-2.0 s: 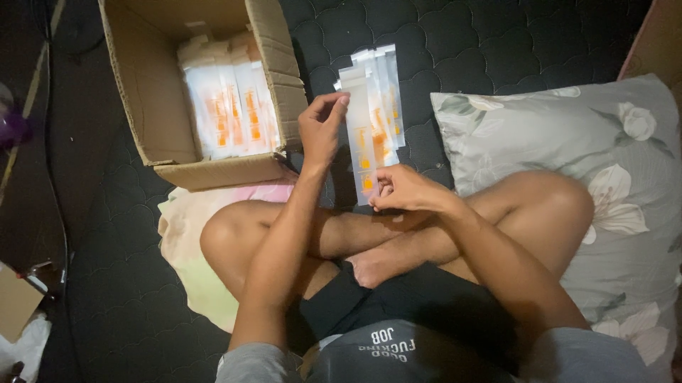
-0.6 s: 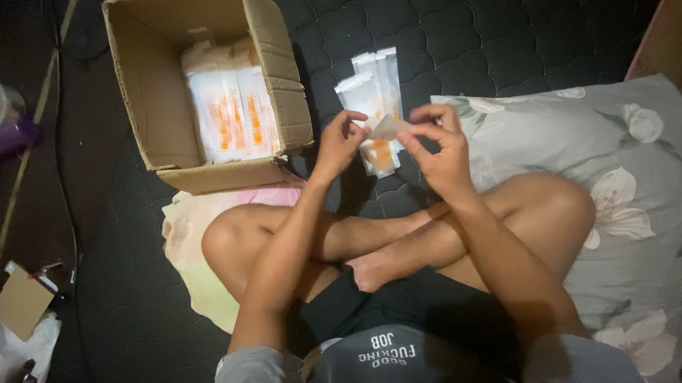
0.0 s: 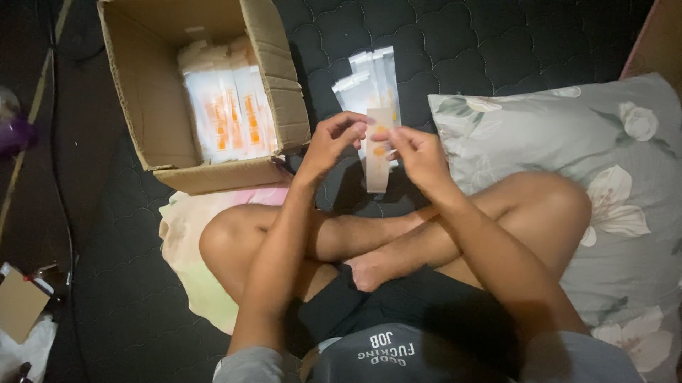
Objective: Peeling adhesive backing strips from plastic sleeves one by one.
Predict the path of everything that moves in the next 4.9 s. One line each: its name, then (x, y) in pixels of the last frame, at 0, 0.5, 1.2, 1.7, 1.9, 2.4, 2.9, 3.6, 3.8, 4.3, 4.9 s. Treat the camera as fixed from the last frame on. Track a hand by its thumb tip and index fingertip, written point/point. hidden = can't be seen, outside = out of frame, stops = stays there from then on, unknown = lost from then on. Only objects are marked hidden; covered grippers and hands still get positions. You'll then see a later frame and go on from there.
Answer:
clear plastic sleeve with orange print: (377, 149) (361, 151) (355, 156) (355, 156) (355, 156) (356, 152) (381, 108) (400, 133) (401, 125) (390, 111) (392, 111)
left hand: (366, 124)/(371, 121) (345, 106)/(347, 112) (340, 103)/(342, 106) (340, 102)/(342, 104) (340, 102)/(342, 105) (334, 100)/(338, 102) (315, 104)/(315, 97) (373, 138)/(374, 137) (363, 130)/(365, 130) (320, 119)/(321, 117) (317, 116)/(318, 113)
right hand: (389, 128)/(376, 133) (375, 151)/(361, 155) (370, 188)/(362, 202) (371, 188)/(363, 202) (371, 188)/(363, 202) (372, 193)/(373, 195) (425, 125)/(437, 105) (376, 138)/(381, 138) (393, 130)/(403, 136) (432, 105)/(441, 110) (432, 104)/(441, 107)

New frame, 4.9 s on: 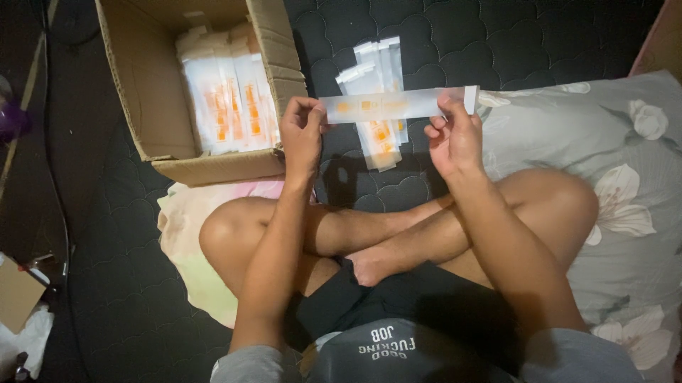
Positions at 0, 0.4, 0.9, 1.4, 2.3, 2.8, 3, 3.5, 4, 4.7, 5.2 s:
clear plastic sleeve with orange print: (399, 105) (401, 105) (402, 103) (409, 103) (404, 146) (366, 158) (346, 136) (351, 141) (353, 142) (380, 99) (434, 133)
left hand: (321, 108)/(322, 106) (322, 109)/(322, 104) (323, 107)/(322, 102) (332, 110)/(332, 106) (355, 140)/(373, 105) (346, 110)/(347, 111) (319, 96)/(321, 97) (328, 98)/(329, 101) (330, 100)/(331, 100) (318, 100)/(316, 99) (378, 143)/(376, 138)
right hand: (440, 99)/(449, 102) (442, 98)/(450, 102) (450, 92)/(454, 96) (455, 93)/(460, 95) (412, 117)/(416, 102) (365, 165)/(367, 136) (358, 187)/(354, 176) (355, 197)/(353, 195) (357, 198)/(355, 197) (425, 113)/(428, 112) (380, 132)/(382, 141)

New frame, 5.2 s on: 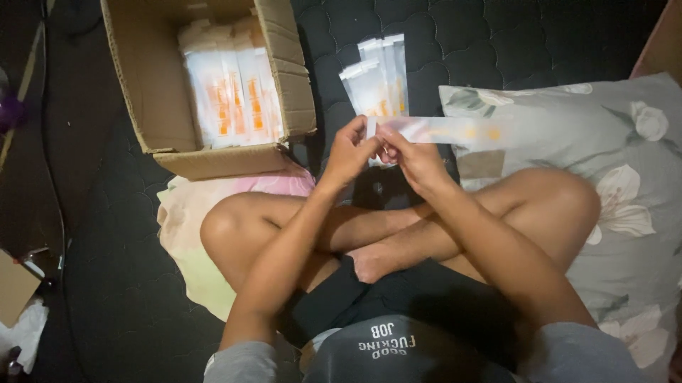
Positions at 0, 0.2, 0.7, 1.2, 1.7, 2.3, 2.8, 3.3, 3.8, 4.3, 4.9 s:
clear plastic sleeve with orange print: (437, 130) (438, 130) (402, 108) (384, 96) (380, 96) (379, 97) (395, 97) (408, 143) (397, 151) (372, 139) (363, 137)
left hand: (380, 139)/(379, 134) (377, 126)/(378, 126) (339, 103)/(341, 101) (313, 94)/(318, 93) (310, 92)/(315, 90) (310, 90)/(314, 88) (324, 99)/(328, 101) (385, 142)/(391, 124) (385, 129)/(384, 127) (349, 93)/(348, 96) (341, 90)/(341, 95)
right hand: (382, 128)/(384, 138) (384, 129)/(387, 137) (424, 102)/(427, 100) (451, 85)/(453, 87) (443, 94)/(447, 93) (441, 97)/(444, 93) (455, 87)/(458, 85) (423, 104)/(424, 94) (395, 122)/(396, 110) (382, 164)/(381, 144) (376, 185)/(374, 170)

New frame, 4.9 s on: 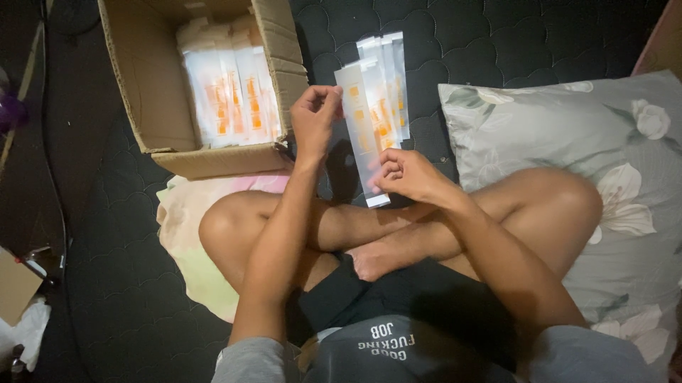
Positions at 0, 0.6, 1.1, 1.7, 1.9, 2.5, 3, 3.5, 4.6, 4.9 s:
clear plastic sleeve with orange print: (362, 136) (363, 136) (361, 136) (380, 137) (391, 134) (381, 139) (360, 127) (361, 130) (366, 129) (379, 125)
left hand: (339, 89)/(340, 94) (339, 89)/(339, 94) (339, 88)/(340, 93) (352, 106)/(352, 108) (371, 128)/(370, 131) (375, 119)/(374, 121) (349, 93)/(346, 96) (350, 95)/(347, 98) (358, 89)/(355, 93) (365, 90)/(364, 94)
right hand: (375, 184)/(373, 169) (379, 187)/(374, 173) (375, 190)/(372, 188) (390, 154)/(391, 150) (409, 131)/(405, 127) (386, 135)/(379, 127) (372, 187)/(367, 184) (375, 195)/(369, 196) (375, 190)/(371, 187) (387, 179)/(386, 176)

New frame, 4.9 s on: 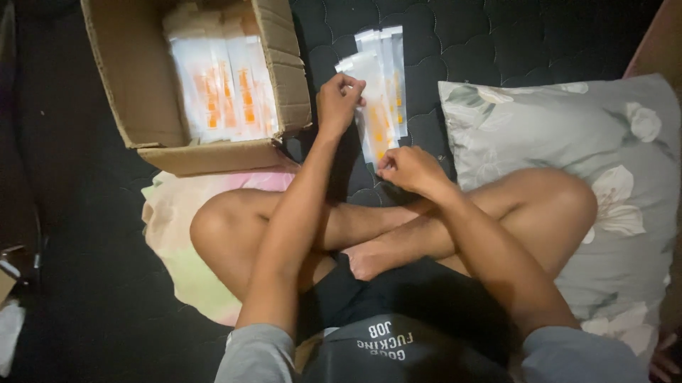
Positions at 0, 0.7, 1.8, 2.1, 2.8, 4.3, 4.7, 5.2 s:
clear plastic sleeve with orange print: hidden hidden (231, 77) (201, 73) (371, 131) (382, 169) (401, 158) (399, 155)
left hand: (362, 83)/(359, 86) (365, 82)/(365, 82) (231, 110)/(229, 103) (201, 82)/(200, 55) (305, 156)/(300, 150) (320, 166)/(316, 170) (337, 154)/(341, 156) (322, 155)/(324, 148)
right hand: (383, 175)/(381, 171) (354, 152)/(363, 140) (252, 96)/(253, 97) (202, 86)/(210, 87) (416, 122)/(429, 118) (452, 160)/(454, 156) (470, 149)/(473, 147) (474, 148)/(481, 145)

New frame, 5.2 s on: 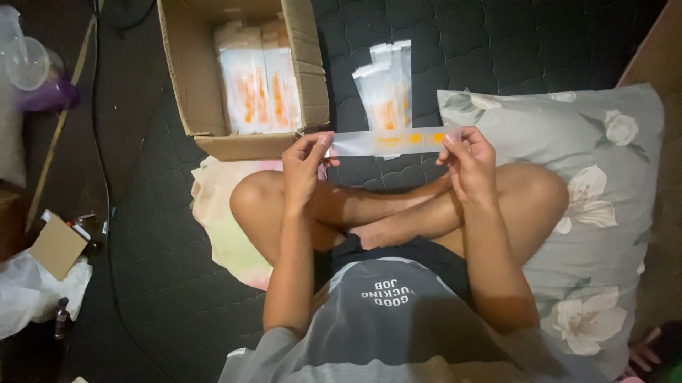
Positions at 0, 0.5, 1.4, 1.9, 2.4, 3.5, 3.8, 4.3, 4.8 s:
clear plastic sleeve with orange print: (388, 141) (386, 139) (406, 163) (386, 160) (374, 158) (377, 157) (378, 157) (385, 137) (407, 152)
left hand: (329, 139)/(331, 134) (325, 135)/(327, 130) (364, 147)/(372, 139) (361, 122)/(362, 122) (353, 102)/(353, 100) (367, 96)/(367, 93) (367, 97)/(366, 93) (330, 112)/(330, 111) (359, 156)/(355, 151)
right hand: (447, 137)/(453, 136) (443, 136)/(449, 134) (402, 135)/(399, 118) (386, 163)/(387, 137) (388, 201)/(385, 181) (381, 203)/(379, 180) (381, 204)/(379, 181) (421, 159)/(423, 153) (370, 149)/(375, 138)

